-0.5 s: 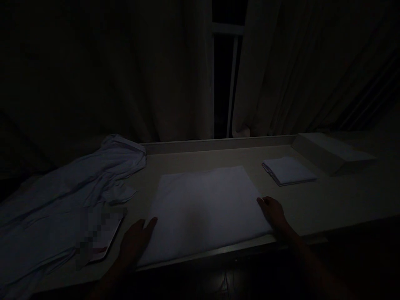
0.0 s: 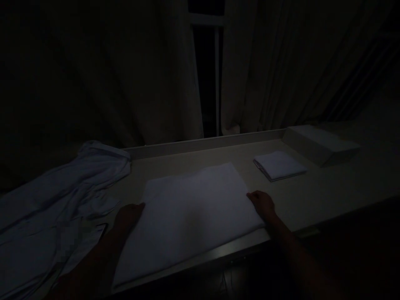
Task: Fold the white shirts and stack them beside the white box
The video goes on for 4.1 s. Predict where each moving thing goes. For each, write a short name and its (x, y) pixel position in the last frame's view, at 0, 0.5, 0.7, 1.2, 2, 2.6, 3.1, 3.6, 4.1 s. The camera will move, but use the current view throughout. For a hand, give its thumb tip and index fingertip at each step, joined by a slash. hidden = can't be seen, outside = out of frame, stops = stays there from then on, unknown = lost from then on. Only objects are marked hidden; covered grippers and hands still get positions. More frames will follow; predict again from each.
white shirt: (193, 215) (196, 207) (198, 205) (198, 205) (198, 205) (198, 205) (201, 204) (198, 206) (197, 206)
right hand: (249, 193)/(251, 198) (253, 189)/(254, 191) (235, 196)/(237, 188) (201, 224)/(203, 206) (234, 217)/(238, 199) (241, 208)/(245, 195) (247, 202)/(252, 193) stops

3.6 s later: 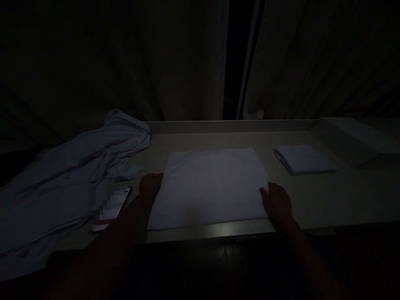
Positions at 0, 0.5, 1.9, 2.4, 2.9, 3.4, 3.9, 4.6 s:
left hand: (164, 172)/(160, 178) (166, 174)/(162, 178) (186, 204)/(182, 187) stops
right hand: (264, 189)/(268, 184) (264, 188)/(269, 183) (198, 217)/(201, 195) (241, 199)/(243, 183) (252, 196)/(255, 182) (252, 197)/(255, 183) (227, 193)/(231, 179) (227, 196)/(229, 182)

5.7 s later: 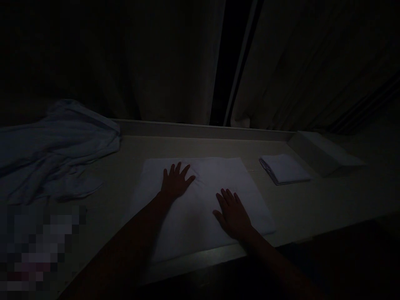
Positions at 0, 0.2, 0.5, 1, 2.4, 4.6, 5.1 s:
left hand: (195, 177)/(189, 165) (196, 176)/(189, 164) (207, 176)/(203, 164) (175, 179)/(171, 165) (175, 244)/(176, 217) unknown
right hand: (216, 212)/(217, 195) (216, 212)/(217, 195) (216, 212)/(217, 195) (216, 212)/(217, 195) (207, 218)/(210, 199) (233, 174)/(242, 167) (230, 162)/(240, 156)

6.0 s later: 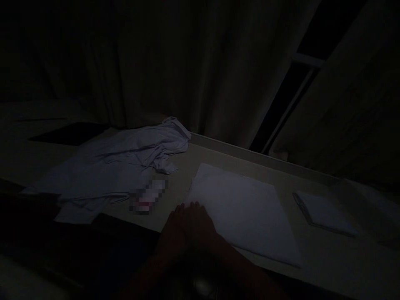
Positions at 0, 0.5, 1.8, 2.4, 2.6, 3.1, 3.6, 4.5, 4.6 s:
white shirt: (239, 208) (239, 208) (239, 208) (239, 208) (239, 208) (239, 208) (234, 226) (237, 227) (241, 228)
left hand: (188, 228)/(192, 209) (193, 231)/(189, 209) (235, 183)/(236, 176) (218, 173)/(211, 163) (231, 211)/(233, 196) (183, 239)/(193, 215) (169, 240)/(182, 230) (165, 232)/(175, 218) (167, 225)/(177, 209)
right hand: (181, 224)/(183, 208) (187, 187)/(193, 178) (232, 176)/(231, 173) (262, 185)/(265, 179) (235, 216)/(236, 200) (287, 275)/(287, 245) (309, 287)/(294, 268) (323, 288)/(315, 274) (336, 285)/(325, 271)

